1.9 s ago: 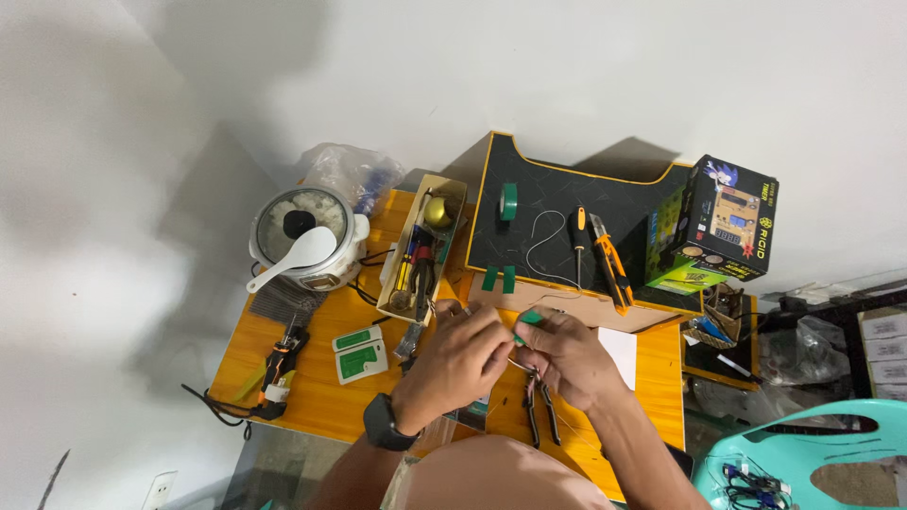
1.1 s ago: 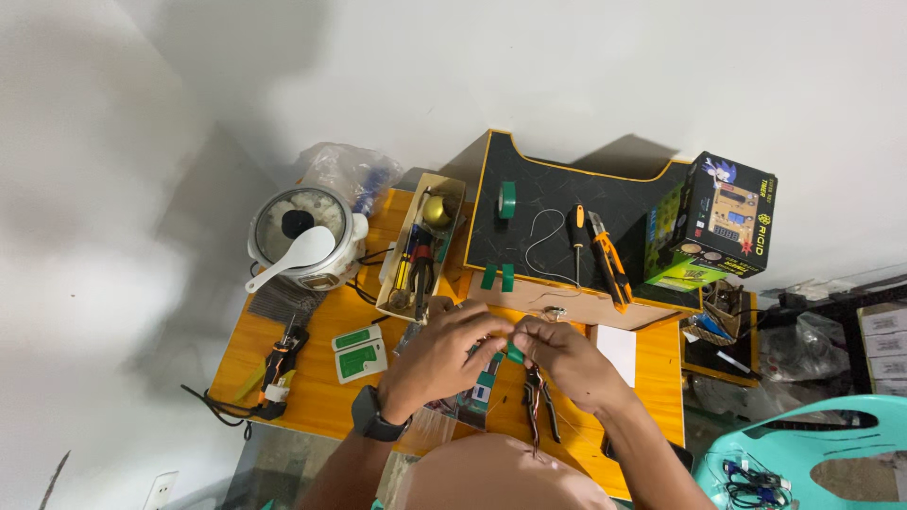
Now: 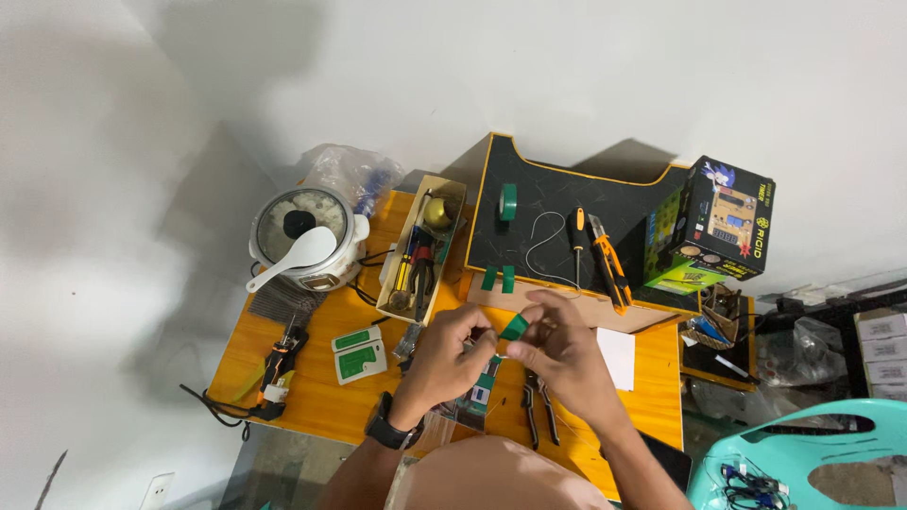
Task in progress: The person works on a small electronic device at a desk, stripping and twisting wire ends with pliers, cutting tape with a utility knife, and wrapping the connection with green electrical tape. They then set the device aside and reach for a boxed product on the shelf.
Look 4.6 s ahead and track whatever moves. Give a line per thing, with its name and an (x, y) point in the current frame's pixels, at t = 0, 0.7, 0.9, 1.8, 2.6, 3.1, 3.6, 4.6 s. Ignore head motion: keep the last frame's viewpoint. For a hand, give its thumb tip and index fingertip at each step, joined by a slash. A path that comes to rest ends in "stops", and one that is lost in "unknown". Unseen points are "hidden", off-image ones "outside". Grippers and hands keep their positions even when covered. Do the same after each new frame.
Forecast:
small electronic device with wires: (479, 340) (491, 350) (488, 352) (479, 347) (460, 378) (449, 403) (485, 410) (570, 417)
green tape strip: (514, 329) (518, 354) (514, 346) (507, 330) (474, 372) (460, 390) (506, 387) (573, 396)
left hand: (493, 334)/(488, 338) (504, 347)/(503, 340) (501, 347)/(495, 346) (490, 336)/(478, 340) (458, 374)/(456, 366) (443, 399)/(429, 404) (503, 400)/(491, 399) (573, 406)/(560, 409)
right hand: (511, 347)/(524, 301) (524, 337)/(514, 345) (519, 353)/(522, 333) (521, 336)/(531, 317) (478, 382)/(478, 360) (466, 382)/(466, 382) (516, 386)/(519, 378) (578, 406)/(577, 408)

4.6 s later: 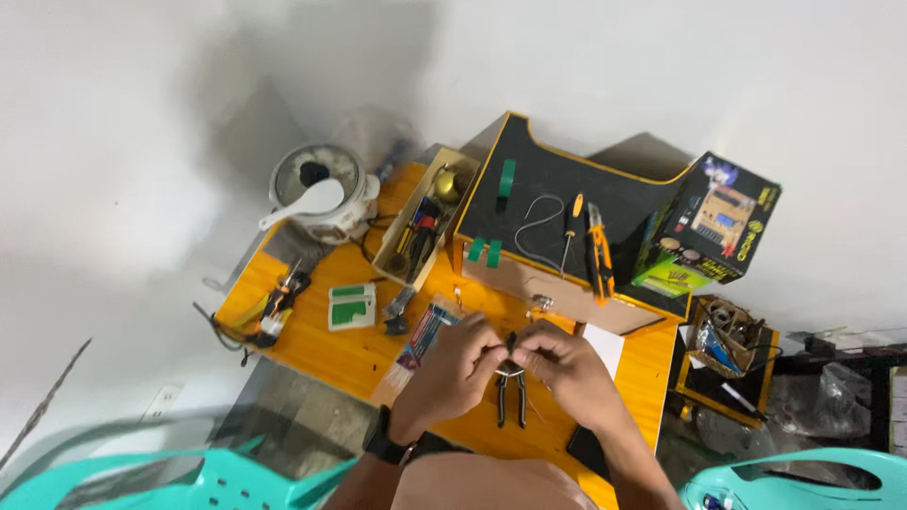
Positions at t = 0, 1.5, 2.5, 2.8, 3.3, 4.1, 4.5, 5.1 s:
small electronic device with wires: (503, 363) (481, 319) (496, 333) (495, 338) (483, 333) (477, 324) (468, 321) (470, 318)
green tape strip: (510, 344) (491, 312) (494, 333) (495, 336) (493, 335) (497, 332) (496, 333) hidden
green tape strip: (493, 254) (494, 270) (536, 270) (515, 283) (513, 293) (506, 287) (496, 297) (485, 294)
left hand: (504, 350)/(492, 352) (475, 312)/(476, 311) (484, 324)/(484, 315) (486, 327)/(488, 319) (475, 337)/(477, 332) (490, 318)/(479, 305) (486, 322)/(476, 288) (489, 321)/(475, 281)
right hand: (515, 357)/(515, 359) (502, 322)/(495, 283) (529, 307)/(523, 293) (507, 336)/(511, 303) (503, 330)/(510, 305) (505, 321)/(504, 298) (504, 316)/(491, 305) (499, 316)/(499, 296)

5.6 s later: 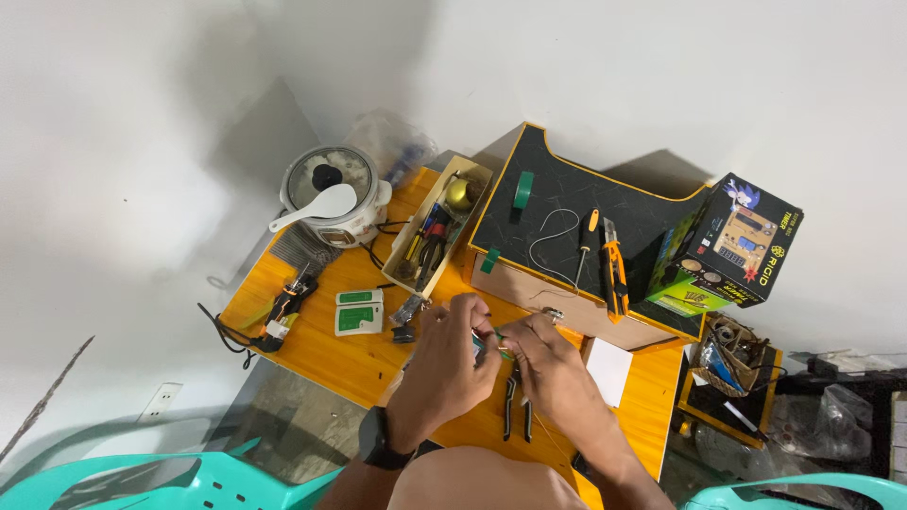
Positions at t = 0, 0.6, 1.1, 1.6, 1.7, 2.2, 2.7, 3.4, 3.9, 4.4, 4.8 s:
green tape strip: (503, 344) (513, 359) (505, 352) (523, 332) (521, 326) (509, 320) (507, 344) (511, 347) (521, 325) (524, 336) (517, 339)
left hand: (494, 342)/(484, 308) (504, 358)/(507, 346) (499, 347)/(495, 344) (501, 352)/(490, 347) (503, 351)/(492, 344) (503, 338)/(496, 338) (501, 342)/(497, 338) (505, 343)/(499, 345) (515, 336)/(506, 333) stops
right hand: (508, 347)/(503, 334) (523, 342)/(505, 344) (512, 357)/(515, 345) (511, 349)/(511, 355) (510, 340)/(509, 350) (514, 344)/(516, 331) (516, 347)/(512, 339) (515, 356)/(519, 342) (532, 312)/(524, 327) (528, 338)/(528, 328) (522, 347)/(523, 335)

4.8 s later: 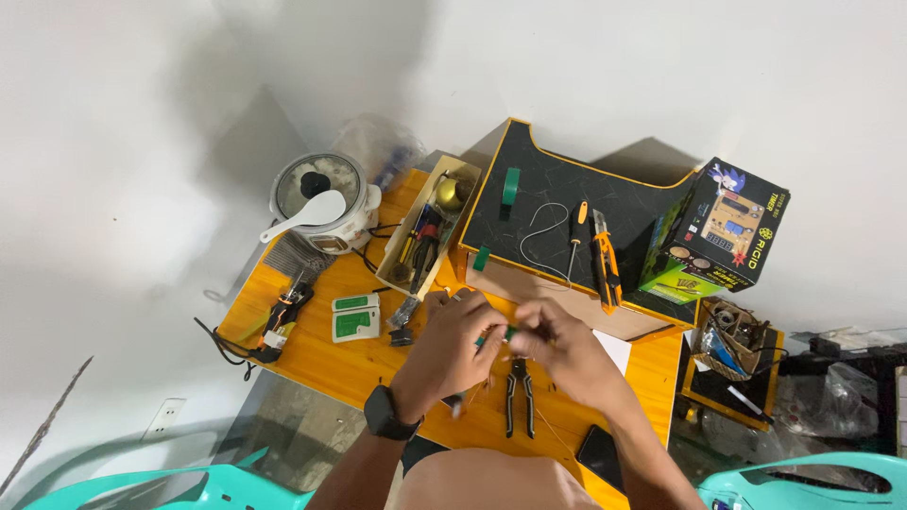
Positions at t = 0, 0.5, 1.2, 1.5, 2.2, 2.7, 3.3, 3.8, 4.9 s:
small electronic device with wires: (486, 341) (487, 342) (480, 337) (498, 338) (490, 346) (484, 341) (492, 340) (506, 342) (487, 343)
left hand: (504, 332)/(500, 327) (504, 339)/(493, 334) (494, 335)/(489, 333) (501, 336)/(493, 334) (499, 346)/(488, 349) (504, 336)/(498, 332) (507, 338)/(501, 334) (507, 349)/(502, 348) (498, 347)/(496, 340)
right hand: (515, 342)/(516, 329) (520, 328)/(518, 333) (513, 338)/(512, 322) (518, 330)/(517, 335) (519, 329)/(520, 335) (518, 331)/(515, 327) (520, 331)/(519, 325) (518, 334)/(512, 333) (509, 351)/(510, 348)

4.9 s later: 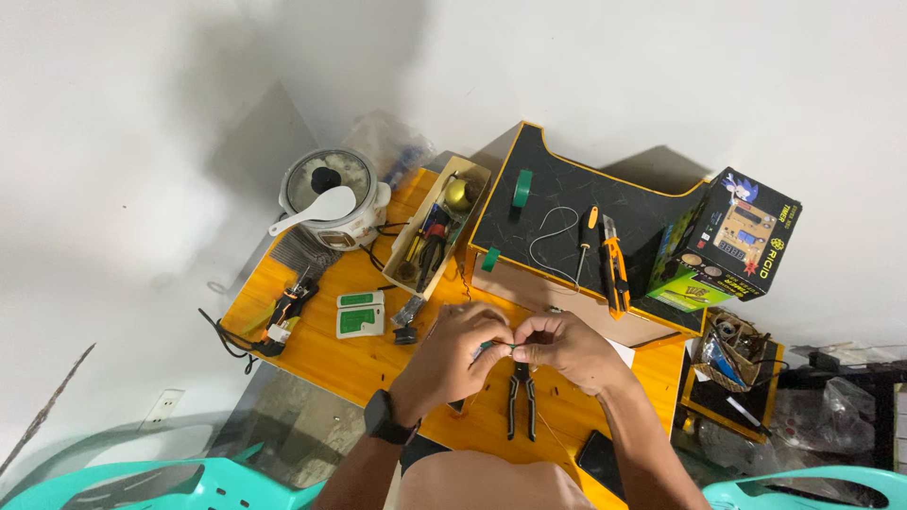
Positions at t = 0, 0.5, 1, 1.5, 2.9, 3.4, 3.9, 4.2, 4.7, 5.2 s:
small electronic device with wires: (493, 347) (484, 347) (488, 336) (481, 338) (441, 321) (458, 318) (471, 318) (478, 324) (485, 333) (504, 343)
green tape strip: (490, 259) (490, 259) (490, 259) (490, 259) (477, 265) (486, 293) (502, 296) (509, 297) (505, 326) (516, 343)
left hand: (506, 352)/(504, 344) (504, 355)/(504, 333) (492, 336)/(491, 325) (476, 352)/(492, 336) (456, 319)/(444, 305) (472, 312)/(460, 303) (487, 312)/(474, 307) (499, 320)/(481, 305) (504, 327)/(484, 311) (509, 342)/(507, 335)
right hand: (515, 356)/(516, 352) (517, 346)/(516, 344) (521, 321)/(513, 332) (510, 340)/(501, 335) (489, 270)/(487, 276) (493, 310)/(489, 304) (503, 317)/(502, 304) (509, 321)/(513, 297) (513, 334)/(511, 320) (524, 339)/(517, 341)

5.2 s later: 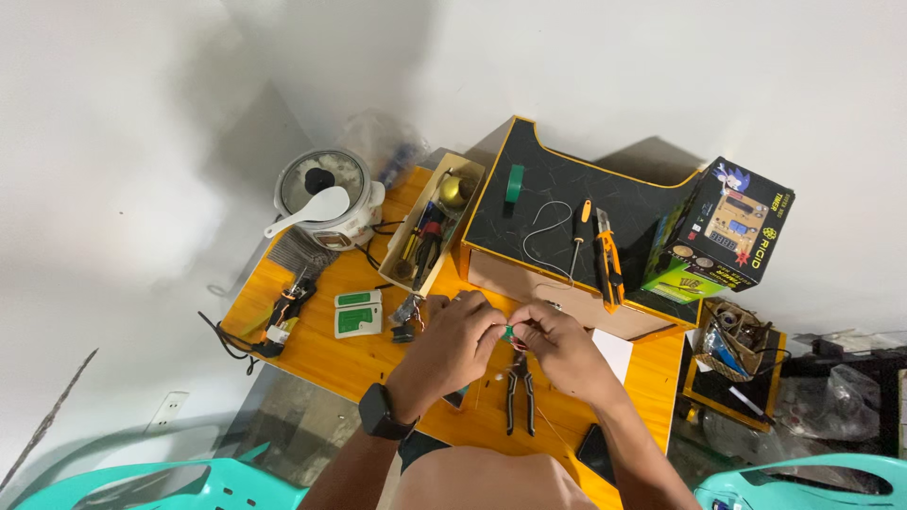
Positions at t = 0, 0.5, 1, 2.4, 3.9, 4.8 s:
small electronic device with wires: (499, 334) (491, 336) (486, 335) (490, 331) (479, 318) (477, 330)
green tape strip: (507, 333) (514, 347) (525, 319) (514, 323) (510, 301) (507, 327)
left hand: (503, 332)/(501, 326) (505, 337)/(504, 328) (508, 335)/(499, 331) (500, 326)/(495, 321) (495, 311)/(479, 318) (492, 322)/(487, 324)
right hand: (519, 330)/(512, 332) (524, 340)/(521, 323) (528, 327)/(525, 324) (515, 314)/(515, 321) (511, 321)/(511, 307) (499, 352)/(506, 316)

